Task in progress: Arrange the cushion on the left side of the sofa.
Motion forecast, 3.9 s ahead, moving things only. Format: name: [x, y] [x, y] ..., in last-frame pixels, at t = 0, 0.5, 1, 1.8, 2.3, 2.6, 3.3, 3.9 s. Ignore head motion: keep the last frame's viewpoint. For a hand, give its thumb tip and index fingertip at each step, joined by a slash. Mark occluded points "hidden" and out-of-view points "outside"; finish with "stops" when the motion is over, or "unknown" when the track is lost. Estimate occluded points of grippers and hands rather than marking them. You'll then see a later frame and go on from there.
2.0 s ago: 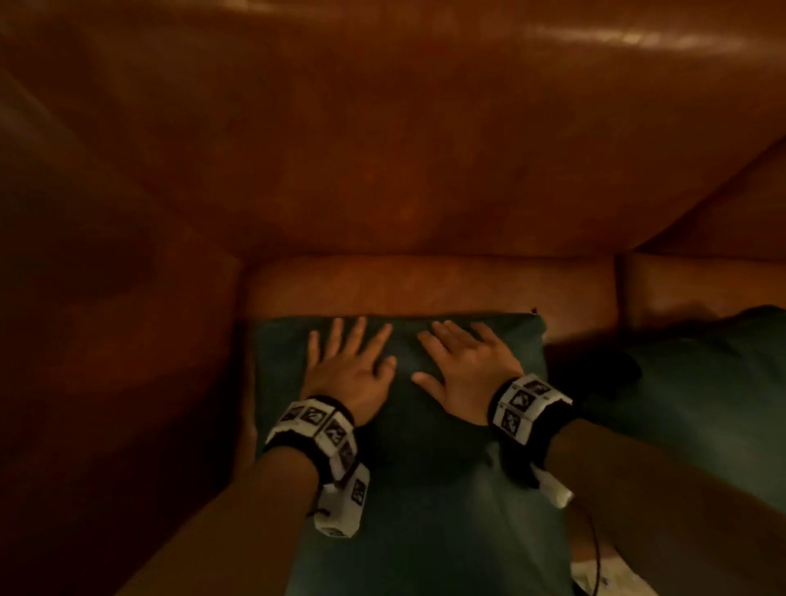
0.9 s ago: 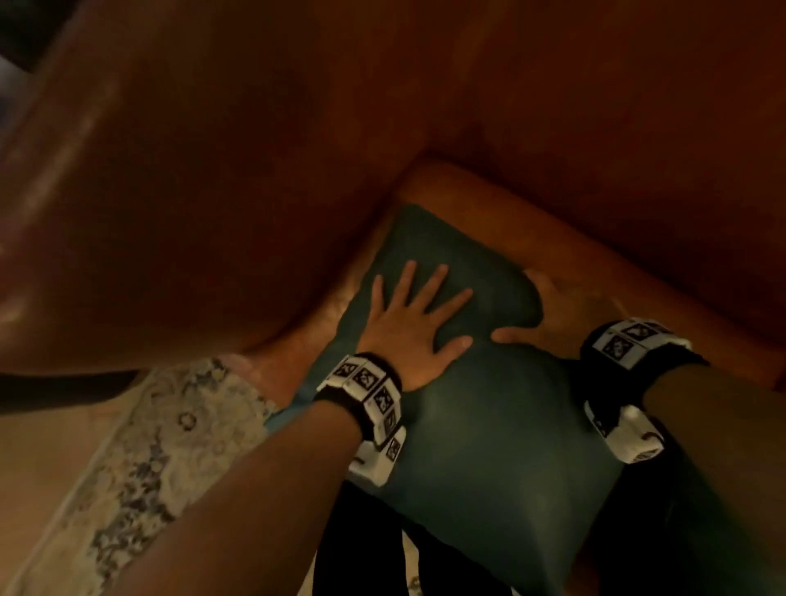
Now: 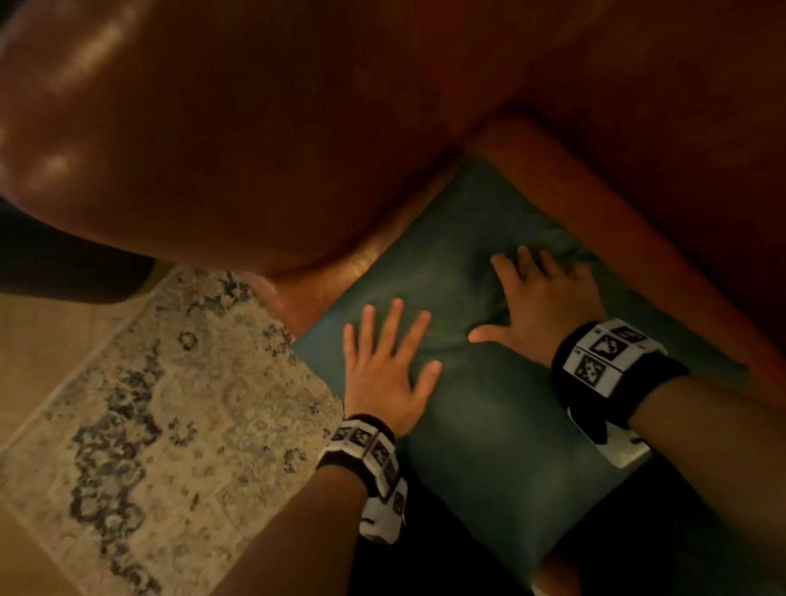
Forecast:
teal square cushion: [497, 350] [494, 352] [505, 367] [499, 345] [487, 347] [471, 336] [483, 349] [481, 343]
left hand: [434, 360]/[420, 313] [494, 390]/[497, 330] [582, 370]/[601, 306] [565, 359]/[585, 311] [626, 342]/[636, 315] [617, 334]/[628, 299] [615, 337]/[623, 296] [606, 336]/[631, 297]
right hand: [470, 332]/[498, 252] [501, 331]/[528, 267] [613, 359]/[630, 325] [570, 502]/[593, 512] [519, 546]/[528, 553] outside [488, 524]/[488, 524] [606, 542]/[587, 491]

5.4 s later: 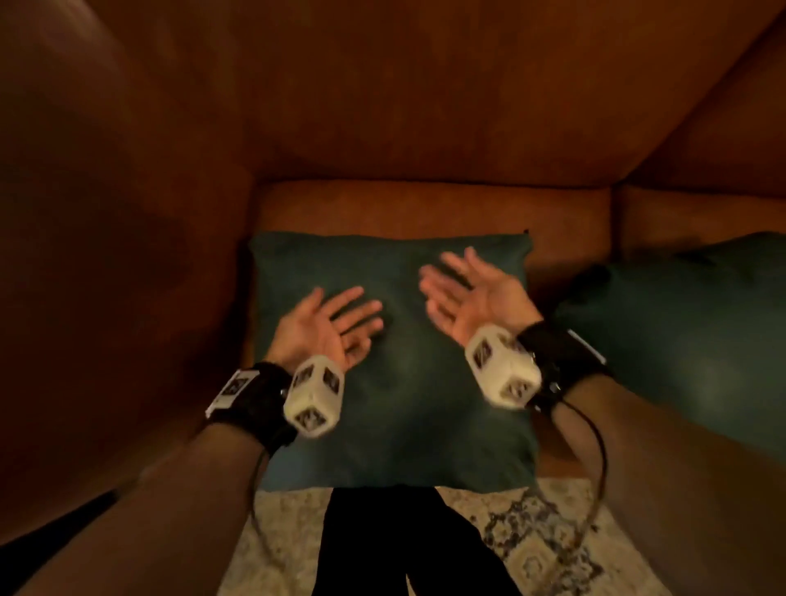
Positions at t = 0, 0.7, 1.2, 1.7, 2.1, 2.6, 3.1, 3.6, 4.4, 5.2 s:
teal square cushion: [395, 362] [395, 362] [391, 356] [385, 296] [376, 172] [380, 145] [381, 132] [380, 125] [379, 142] [368, 85]
left hand: [328, 295]/[367, 308] [218, 235]/[230, 239] [263, 503]/[253, 469] [77, 327]/[88, 338] outside/[101, 29] [154, 36]/[154, 53] outside/[155, 31] [374, 25]/outside outside/[173, 26] outside/[281, 24]
right hand: [457, 265]/[440, 270] [562, 219]/[554, 233] [521, 507]/[525, 470] [688, 316]/[691, 278] [649, 33]/[638, 36] [594, 24]/outside [585, 18]/outside [372, 11]/[387, 30] [587, 19]/[607, 34] outside

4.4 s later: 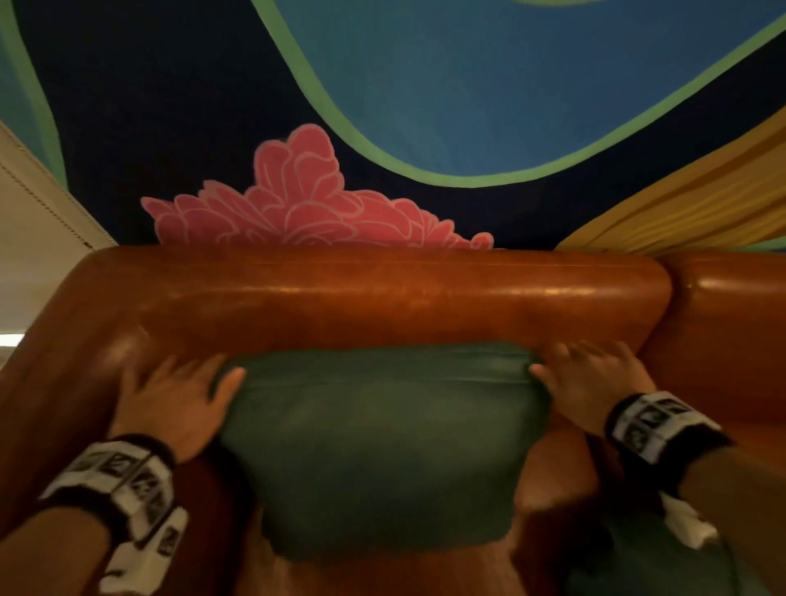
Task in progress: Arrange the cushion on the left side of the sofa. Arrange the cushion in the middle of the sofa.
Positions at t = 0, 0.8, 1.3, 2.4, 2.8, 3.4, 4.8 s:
teal square cushion: [387, 445] [387, 447] [387, 447] [389, 435] [380, 424] [381, 437] [381, 437]
teal square cushion: [657, 559] [657, 559] [657, 559] [657, 559] [657, 559] [657, 559] outside
left hand: [233, 369]/[225, 361] [250, 406]/[325, 413] [142, 417]/[246, 403] [312, 595]/[302, 576] [310, 553]/[305, 522] outside [587, 586]/[575, 582]
right hand: [533, 365]/[547, 360] [498, 365]/[452, 383] [568, 399]/[510, 399] [481, 568]/[485, 548] [499, 560]/[496, 530] outside outside

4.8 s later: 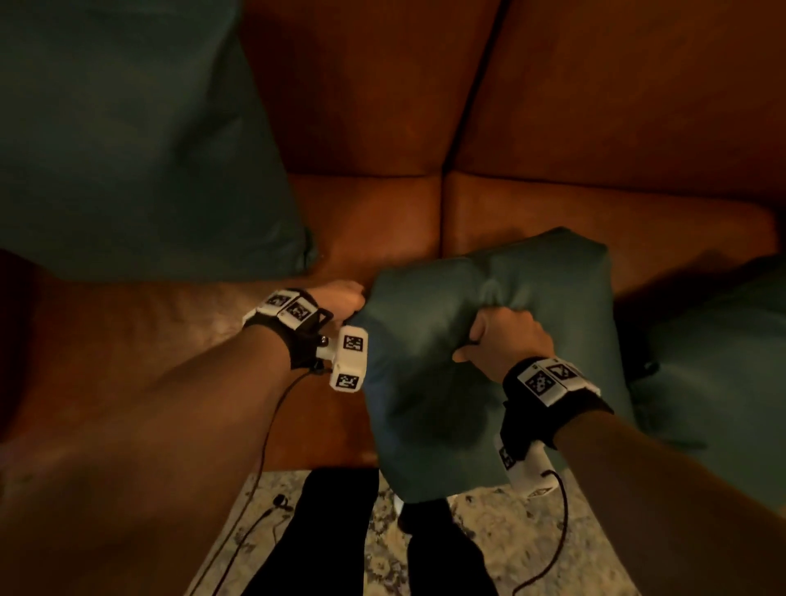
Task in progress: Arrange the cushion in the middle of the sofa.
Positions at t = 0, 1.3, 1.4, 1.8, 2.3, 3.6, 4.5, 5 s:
teal square cushion: [491, 362] [465, 462] [455, 454] [380, 411] [384, 410] [514, 340] [514, 338] [519, 347]
left hand: [352, 316]/[353, 315] [308, 406]/[298, 408] [304, 407]/[303, 408] [237, 310]/[249, 324] [229, 335]/[223, 334] [466, 399]/[415, 314] [467, 402]/[422, 314] [466, 401]/[424, 308]
right hand: [454, 356]/[474, 342] [446, 423]/[462, 408] [443, 422]/[459, 406] [430, 368]/[453, 350] [430, 373]/[458, 358] [523, 220]/[510, 219] [561, 246]/[549, 249] [535, 217]/[535, 220]

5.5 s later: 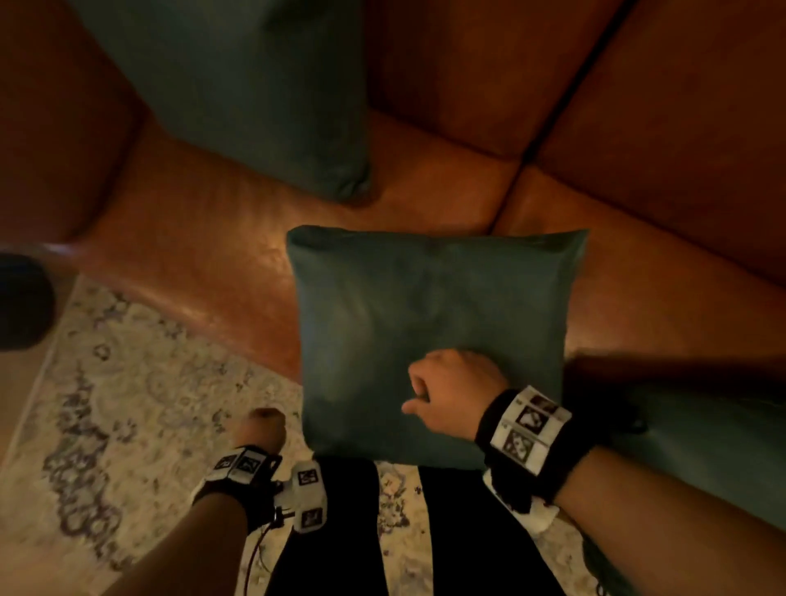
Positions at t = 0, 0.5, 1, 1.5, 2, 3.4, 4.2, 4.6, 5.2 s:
teal square cushion: [430, 344] [412, 335] [389, 342] [390, 347] [401, 357] [436, 348] [435, 336] stops
left hand: [278, 416]/[273, 412] [325, 431]/[332, 415] [291, 440]/[301, 442] [289, 432]/[288, 427] [260, 420]/[263, 417] [416, 404]/[410, 319] [418, 393]/[412, 312] stops
right hand: [402, 404]/[425, 392] [394, 411]/[416, 390] [393, 391]/[420, 383] [390, 391]/[420, 383] [430, 394]/[448, 403] [508, 509]/[510, 503] [505, 433]/[505, 423] [547, 484]/[539, 480] [520, 449]/[515, 450]

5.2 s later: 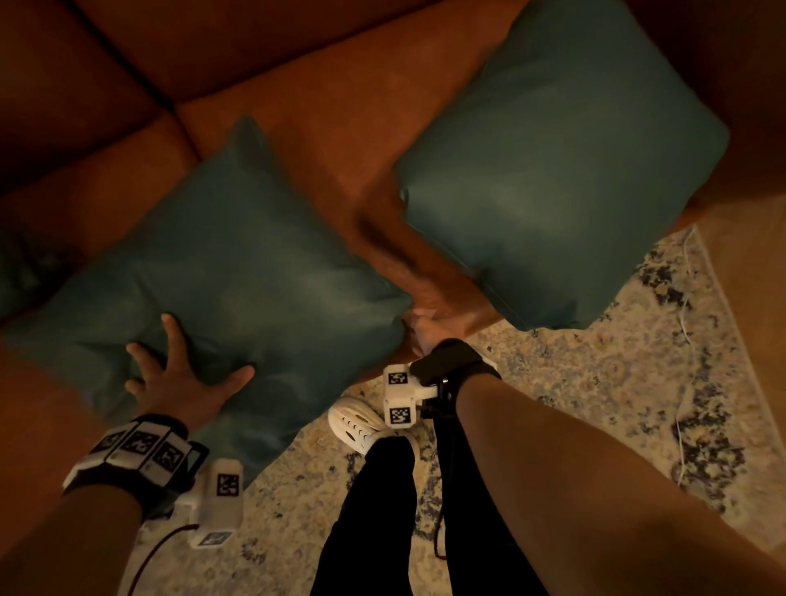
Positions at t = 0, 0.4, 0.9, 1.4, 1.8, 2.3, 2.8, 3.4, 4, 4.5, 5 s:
teal square cushion: [221, 307] [221, 306] [219, 303] [222, 307] [219, 304] [221, 307] [224, 323] [225, 338] [209, 336] [178, 339] [177, 331]
left hand: [253, 368]/[171, 314] [247, 367]/[165, 314] [255, 363]/[167, 314] [252, 368]/[171, 314] [250, 365]/[163, 315] [251, 369]/[166, 317] [207, 384]/[119, 342] [158, 458]/[179, 470] [121, 303]/[102, 274] [134, 299]/[113, 256] [71, 382]/[25, 371]
right hand: [395, 310]/[401, 315] [442, 328]/[440, 320] [414, 304]/[419, 300] [431, 312]/[427, 310] [406, 320]/[399, 313] [405, 327]/[406, 321] [435, 313]/[438, 312] [326, 280]/[349, 250] [157, 319]/[171, 256] [157, 322]/[164, 259] [162, 342]/[126, 272]

